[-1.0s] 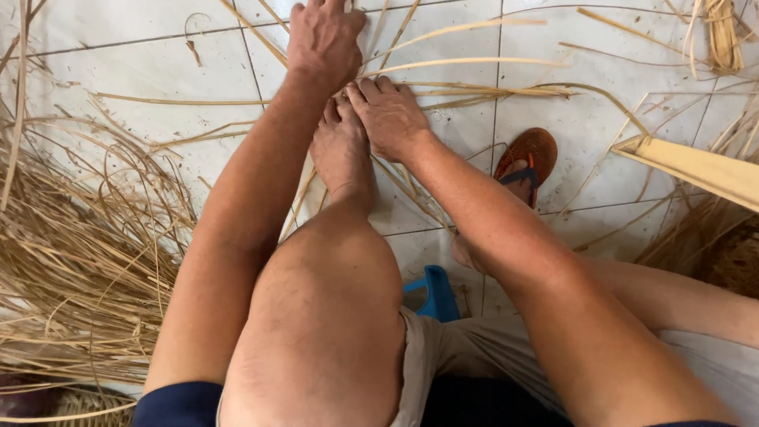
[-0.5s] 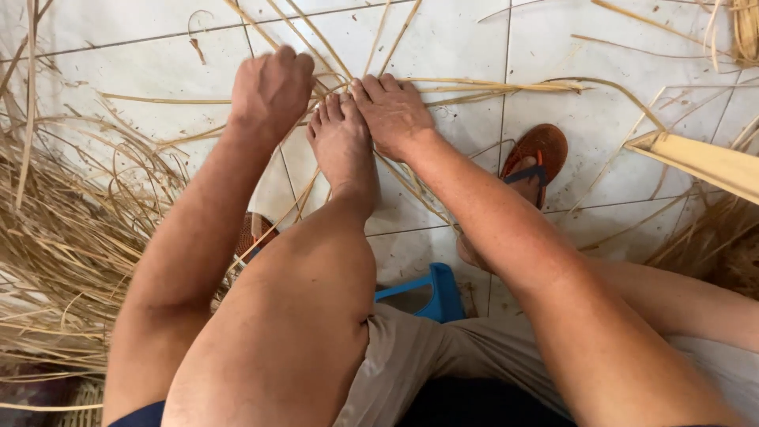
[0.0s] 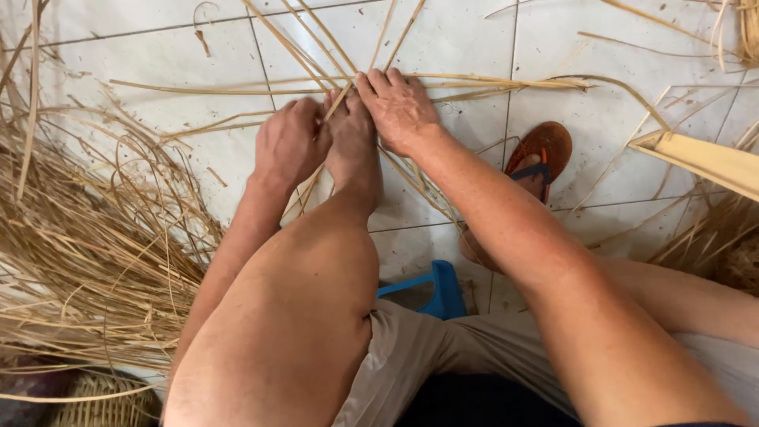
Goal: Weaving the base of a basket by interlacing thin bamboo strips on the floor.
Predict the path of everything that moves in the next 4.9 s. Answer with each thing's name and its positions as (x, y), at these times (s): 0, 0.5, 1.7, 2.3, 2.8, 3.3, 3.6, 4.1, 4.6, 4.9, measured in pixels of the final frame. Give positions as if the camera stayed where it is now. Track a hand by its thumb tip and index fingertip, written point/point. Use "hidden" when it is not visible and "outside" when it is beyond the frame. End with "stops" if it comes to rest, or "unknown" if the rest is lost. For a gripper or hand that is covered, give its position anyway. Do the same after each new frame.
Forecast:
thin pale bamboo strip: (337, 102) (178, 138) hidden (366, 41) stops
long tan bamboo weaving strip: (208, 90) (208, 90) (210, 95) (199, 100) (181, 97) (183, 95) (186, 95) (187, 95) (188, 81) (186, 80)
thin tan bamboo spoke strip: (313, 38) (313, 38) (313, 38) (313, 38) (288, 37) (267, 37) (270, 36) (272, 40) (272, 32) (272, 39)
left hand: (323, 118)/(314, 124) (341, 87)/(334, 90) (350, 74)/(349, 76) (340, 81)/(348, 78) (314, 63)/(317, 68) (324, 64)/(325, 67) (333, 67)/(320, 64) (341, 78)/(336, 77) (336, 65)/(335, 70) (330, 73)/(323, 82)
right hand: (379, 111)/(360, 76) (380, 119)/(361, 76) (384, 123)/(365, 90) (382, 119)/(361, 77) (373, 128)/(357, 73) (370, 128)/(355, 74) (370, 130)/(355, 74) (373, 131)/(356, 76) (373, 118)/(358, 84) (374, 128)/(357, 76)

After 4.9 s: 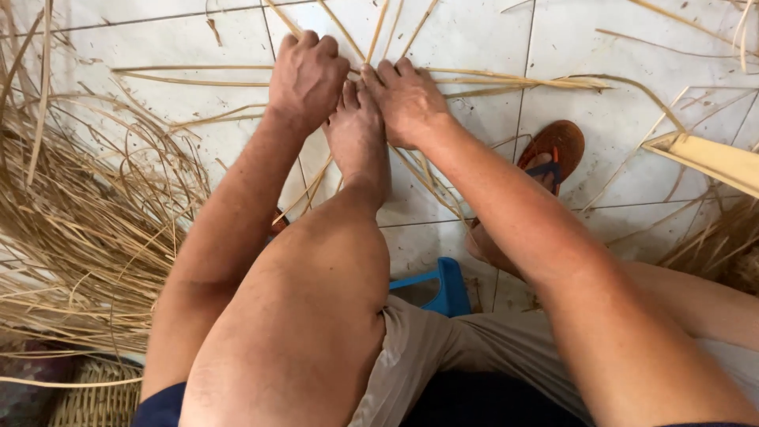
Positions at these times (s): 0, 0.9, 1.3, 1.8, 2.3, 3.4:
thin pale bamboo strip: (377, 31) (377, 31) (377, 31) (377, 31) hidden (313, 132)
long tan bamboo weaving strip: (192, 68) (197, 83) (195, 78) (199, 89) stops
left hand: (338, 64)/(330, 73) (344, 81)/(351, 75) (343, 78)/(342, 81) (342, 73)/(349, 62) (377, 53)/(376, 48) (362, 62)/(340, 43)
right hand: (381, 121)/(365, 67) (382, 117)/(363, 69) (374, 94)/(364, 80) (379, 104)/(365, 74) (381, 112)/(365, 76) (382, 118)/(365, 74)

